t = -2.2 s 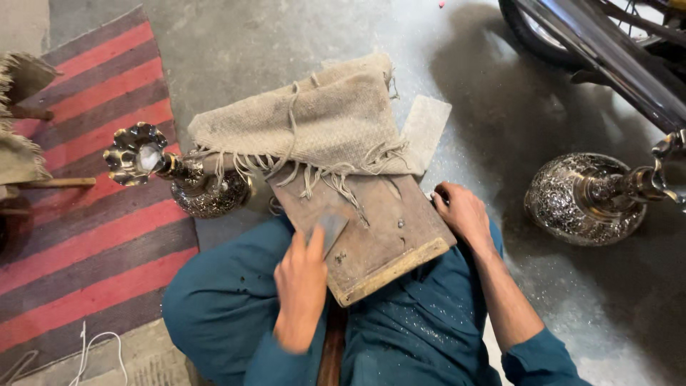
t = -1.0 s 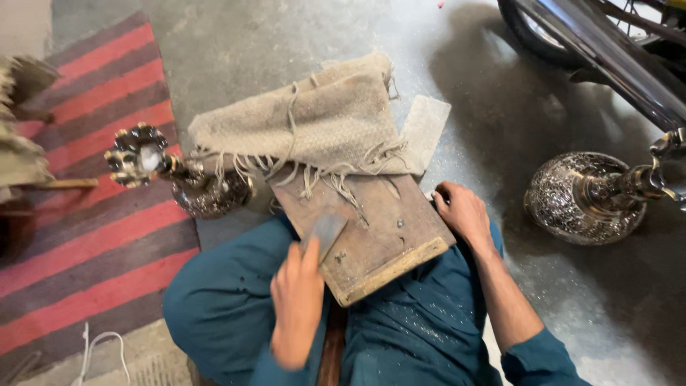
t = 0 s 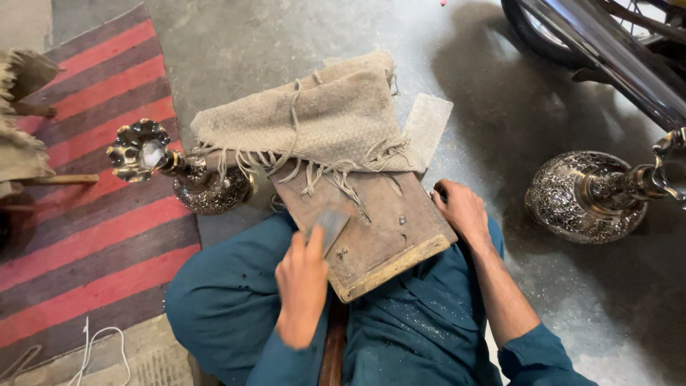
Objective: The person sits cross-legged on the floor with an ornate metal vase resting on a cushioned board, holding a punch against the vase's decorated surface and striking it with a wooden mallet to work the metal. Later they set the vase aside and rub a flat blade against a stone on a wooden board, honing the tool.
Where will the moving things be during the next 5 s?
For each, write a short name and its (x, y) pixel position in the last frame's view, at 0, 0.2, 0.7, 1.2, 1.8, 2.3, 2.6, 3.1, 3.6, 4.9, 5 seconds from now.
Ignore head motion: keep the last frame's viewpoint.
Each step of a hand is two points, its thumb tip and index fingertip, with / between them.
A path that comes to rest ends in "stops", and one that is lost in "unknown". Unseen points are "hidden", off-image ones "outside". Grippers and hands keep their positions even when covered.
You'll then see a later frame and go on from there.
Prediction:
small thin metal chisel: (308, 237) (303, 254) (303, 251) (312, 229) (303, 255) (315, 227) (320, 231) (329, 240) (342, 250) (331, 270) (304, 262)
small red-capped oil bottle: hidden hidden hidden hidden hidden hidden hidden hidden (391, 230) (373, 250) (396, 214)
left hand: (312, 259)/(314, 233) (312, 264)/(313, 235) (315, 265)/(315, 236) (314, 261)/(316, 232) (312, 265)/(314, 233) (318, 250)/(321, 223) (317, 197)/(322, 182) (312, 145)/(317, 139) (335, 252)/(346, 244) (330, 273)/(337, 258) (312, 266)/(314, 252)
right hand: (427, 186)/(431, 182) (431, 186)/(434, 182) (427, 186)/(431, 182) (427, 186)/(431, 181) (428, 185)/(433, 181) (428, 187)/(432, 182) (431, 185)/(434, 182) (431, 183)/(434, 182) (397, 228)/(386, 217) (371, 248)/(362, 238) (399, 208)/(387, 206)

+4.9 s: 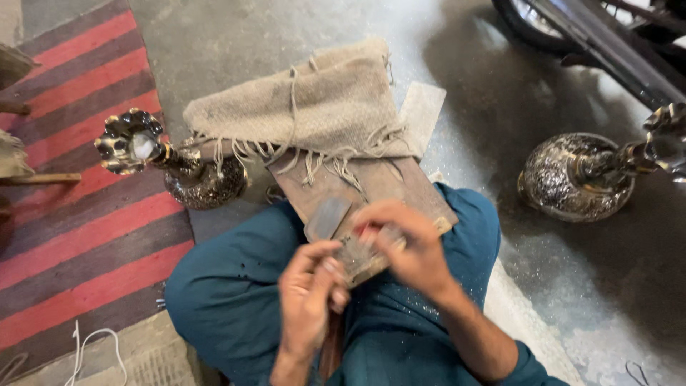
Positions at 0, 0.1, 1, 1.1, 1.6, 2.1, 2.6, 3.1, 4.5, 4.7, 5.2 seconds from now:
small thin metal chisel: (333, 257) (305, 251) (303, 236) (304, 224) (305, 222) (301, 228) (308, 205) (303, 220) (313, 201) (302, 233) (310, 207)
small red-capped oil bottle: (375, 235) (397, 198) hidden hidden hidden hidden hidden hidden hidden hidden hidden
left hand: (333, 260)/(339, 246) (313, 255)/(315, 241) (309, 248)/(312, 227) (308, 248)/(313, 223) (310, 238)/(315, 211) (308, 239)/(314, 209) (310, 238)/(317, 208) (310, 240)/(314, 207) (313, 232)/(320, 206) (308, 237)/(312, 208) (313, 229)/(319, 207)
right hand: (373, 233)/(365, 224) (400, 193)/(387, 191) (405, 169)/(405, 155) (406, 173)/(405, 157) (424, 147)/(421, 141) (415, 157)/(415, 148) (410, 162)/(413, 155) (412, 158)/(422, 161) (410, 161)/(418, 170) (413, 156)/(419, 163) (409, 169)/(411, 158)

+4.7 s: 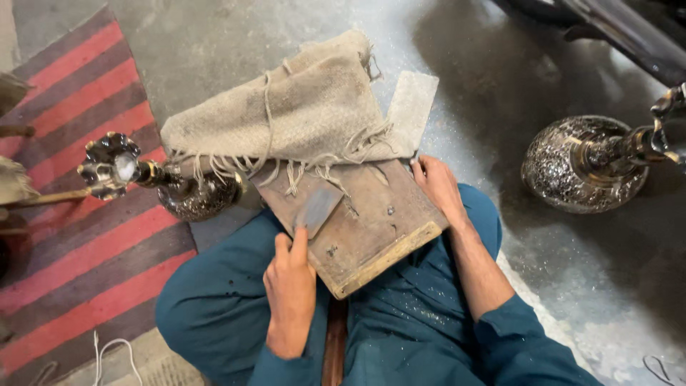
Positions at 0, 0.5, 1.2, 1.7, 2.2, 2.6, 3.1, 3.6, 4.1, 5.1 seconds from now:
small thin metal chisel: (293, 240) (299, 214) (298, 232) (303, 209) (293, 239) (294, 239) (305, 207) (299, 223) (293, 234) (296, 228)
left hand: (300, 243)/(302, 215) (304, 235)/(307, 213) (307, 240)/(309, 215) (308, 233)/(312, 210) (302, 242)/(304, 215) (302, 244)/(304, 217) (308, 231)/(311, 211) (306, 238)/(309, 214) stops
right hand: (404, 151)/(411, 157) (400, 165)/(402, 153) stops

